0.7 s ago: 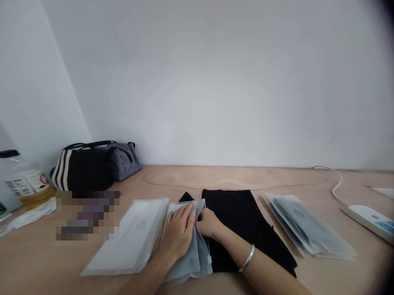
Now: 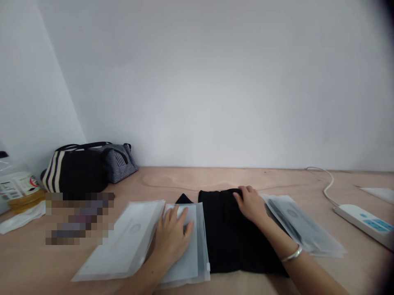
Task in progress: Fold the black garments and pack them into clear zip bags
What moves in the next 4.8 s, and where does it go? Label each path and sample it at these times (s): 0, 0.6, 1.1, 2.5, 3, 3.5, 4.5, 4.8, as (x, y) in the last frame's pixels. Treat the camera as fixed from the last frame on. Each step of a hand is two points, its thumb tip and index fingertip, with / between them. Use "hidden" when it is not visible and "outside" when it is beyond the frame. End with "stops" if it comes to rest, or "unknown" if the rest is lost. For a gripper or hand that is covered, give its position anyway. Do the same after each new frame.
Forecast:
frosted clear zip bag: (183, 244) (142, 233) (128, 238) stops
black garment: (240, 229) (241, 229) (241, 228) (224, 229) (218, 229) (218, 231) (224, 231) (223, 232)
left hand: (189, 222)/(187, 210) (138, 209)/(138, 204) (197, 242)/(192, 219) (231, 234)/(231, 214) (194, 214)/(187, 199) (200, 202)/(191, 192) (189, 237)/(193, 238) (205, 238)/(201, 215)
right hand: (236, 195)/(238, 188) (252, 217)/(236, 203) (244, 205)/(245, 192) (232, 209)/(231, 199) unknown

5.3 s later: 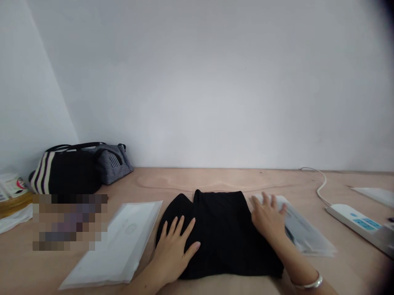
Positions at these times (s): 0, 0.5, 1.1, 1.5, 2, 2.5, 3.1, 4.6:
frosted clear zip bag: (297, 225) (259, 227) (200, 228) (186, 260) (190, 258) (191, 255) (191, 256) (191, 253)
black garment: hidden hidden (203, 222) (191, 252) (192, 252) (192, 252) (192, 252) (239, 232)

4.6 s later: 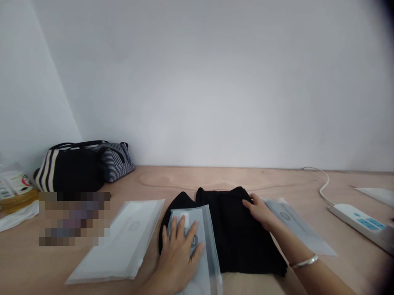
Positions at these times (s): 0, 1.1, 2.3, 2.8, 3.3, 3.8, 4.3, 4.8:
frosted clear zip bag: (195, 250) (118, 244) (110, 245) stops
black garment: (241, 230) hidden (233, 226) (226, 229) (223, 231) (218, 232) stops
left hand: (201, 244)/(197, 223) (114, 215)/(109, 209) (202, 257)/(200, 229) (202, 257)/(197, 228) (226, 240)/(225, 221) (193, 216)/(179, 209) (199, 208)/(192, 199) (189, 192)/(187, 191)

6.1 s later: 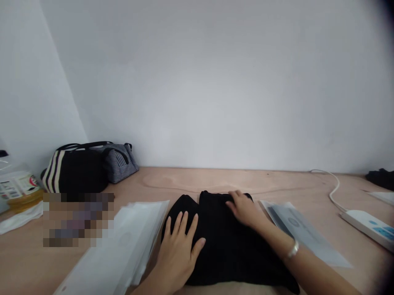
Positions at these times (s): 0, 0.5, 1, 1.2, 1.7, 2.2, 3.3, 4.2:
frosted clear zip bag: (303, 232) (303, 232) (270, 207) (213, 222) (195, 251) stops
black garment: (300, 230) (300, 230) (270, 207) (213, 222) (195, 248) (195, 250) (195, 250) (228, 236)
left hand: (203, 241)/(199, 217) (207, 255)/(206, 227) (184, 218)/(186, 203) (170, 210)/(174, 196) (217, 249)/(216, 220) (216, 249)/(211, 219) (209, 239)/(208, 217) (194, 243)/(192, 222)
right hand: (230, 207)/(228, 197) (256, 213)/(260, 206) (267, 210)/(257, 196) (233, 229)/(217, 219) (230, 238)/(227, 217) (221, 212)/(221, 217) (222, 262)/(224, 269) (221, 219)/(220, 218)

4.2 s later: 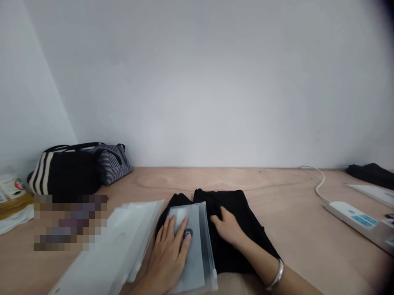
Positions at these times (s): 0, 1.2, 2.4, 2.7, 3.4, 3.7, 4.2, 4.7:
frosted clear zip bag: (189, 247) (115, 250) (117, 243) stops
black garment: (220, 231) (229, 232) (221, 231) (220, 231) (214, 233) (214, 235) (213, 235) (219, 237)
left hand: (187, 239)/(186, 220) (127, 227)/(125, 219) (200, 266)/(200, 234) (200, 267)/(199, 234) (186, 214)/(173, 198) (198, 207)/(189, 193) (187, 192)/(185, 189) (176, 206)/(180, 204)
right hand: (214, 216)/(214, 214) (217, 215)/(218, 202) (223, 197)/(223, 198) (235, 211)/(231, 204) (241, 219)/(232, 215) (234, 214)/(230, 206) (237, 196)/(228, 194) (266, 216)/(260, 216)

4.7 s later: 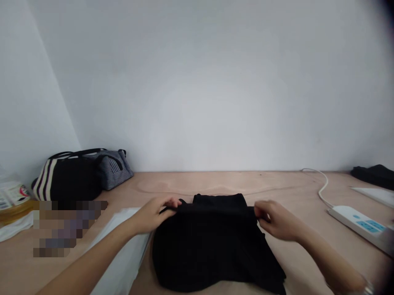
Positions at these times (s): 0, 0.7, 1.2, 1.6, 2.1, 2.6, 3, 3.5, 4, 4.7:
black garment: (215, 243) (211, 241) (212, 232) (204, 193) (202, 184) (204, 201) (208, 254) (211, 251) (205, 252) (209, 251)
stack of black garments: (219, 202) (219, 202) (211, 234) (203, 194) (203, 184) stops
left hand: (173, 211)/(177, 209) (195, 265)/(195, 235) (175, 264)/(188, 240) (189, 205)/(187, 199) (188, 197)/(190, 196) (184, 211)/(185, 216) (195, 257)/(197, 233) (204, 253)/(203, 227) (176, 241)/(176, 219) (193, 220)/(186, 221)
right hand: (265, 221)/(259, 221) (226, 260)/(218, 235) unknown

